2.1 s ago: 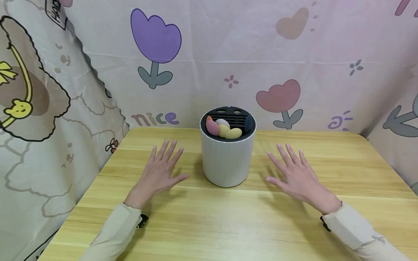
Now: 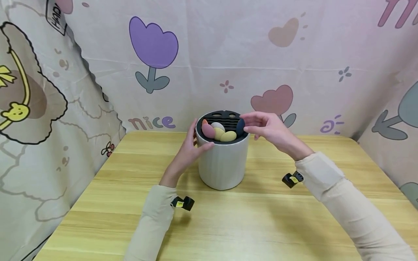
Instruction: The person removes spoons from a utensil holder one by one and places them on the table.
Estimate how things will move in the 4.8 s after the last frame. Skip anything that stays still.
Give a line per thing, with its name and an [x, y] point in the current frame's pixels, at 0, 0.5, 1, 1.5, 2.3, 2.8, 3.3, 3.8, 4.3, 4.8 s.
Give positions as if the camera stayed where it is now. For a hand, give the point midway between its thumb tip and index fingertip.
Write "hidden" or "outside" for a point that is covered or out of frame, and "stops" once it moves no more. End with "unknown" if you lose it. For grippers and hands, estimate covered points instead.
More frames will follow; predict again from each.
dark blue plastic spoon: [240, 127] [240, 127] [239, 125] [240, 111] [261, 91] [264, 112] [265, 136] [263, 158] [260, 171] [256, 179]
right hand: [239, 123] [241, 126] [240, 122] [240, 102] [271, 67] [263, 96] [262, 118] [259, 141] [256, 156] [251, 164]

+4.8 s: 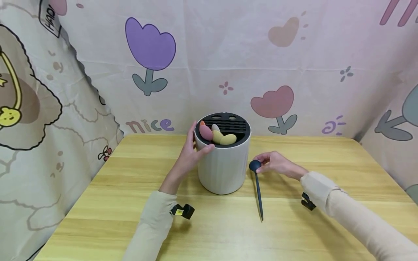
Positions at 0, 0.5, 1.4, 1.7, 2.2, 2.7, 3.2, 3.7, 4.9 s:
right hand: [252, 167] [249, 171] [254, 171] [255, 170] [263, 144] [257, 134] [250, 130] [234, 134] [228, 138]

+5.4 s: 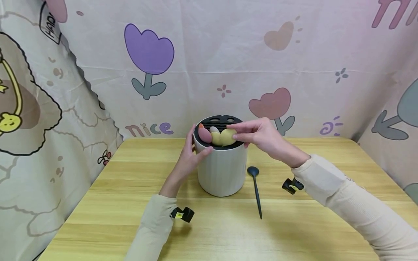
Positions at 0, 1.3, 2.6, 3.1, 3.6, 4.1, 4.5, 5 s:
yellow plastic spoon: [228, 137] [232, 124] [249, 110] [252, 115] [258, 128] [257, 145] [261, 158] [266, 174]
right hand: [227, 132] [234, 113] [259, 90] [257, 93] [252, 111] [253, 125] [255, 139] [259, 157]

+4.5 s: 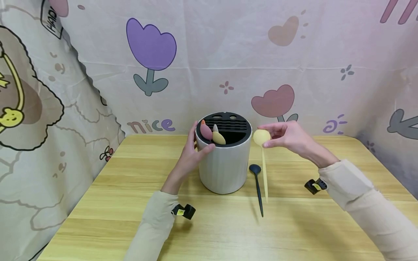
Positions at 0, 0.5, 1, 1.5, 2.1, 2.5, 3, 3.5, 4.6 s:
yellow plastic spoon: [264, 157] [269, 172] [271, 180] [271, 182] stops
right hand: [258, 137] [262, 155] [264, 164] [264, 167] [263, 167] [263, 165] [265, 168] [266, 165] [255, 142]

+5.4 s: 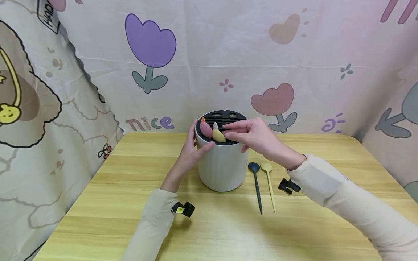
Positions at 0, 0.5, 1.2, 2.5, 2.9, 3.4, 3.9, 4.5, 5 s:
yellow plastic spoon: [219, 136] [219, 136] [225, 133] [237, 120] [237, 114] [240, 102] [251, 88] [261, 116] [261, 150]
right hand: [220, 132] [218, 134] [225, 132] [234, 116] [235, 109] [239, 93] [254, 69] [257, 97] [256, 130]

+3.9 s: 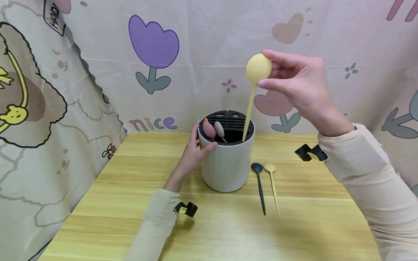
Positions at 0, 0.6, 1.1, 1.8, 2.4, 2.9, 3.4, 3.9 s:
yellow plastic spoon: [254, 88] [264, 116] [265, 151] [271, 168] [281, 178] [287, 180] stops
right hand: [257, 69] [260, 97] [259, 131] [264, 149] [274, 161] [280, 164] [280, 167] [281, 167]

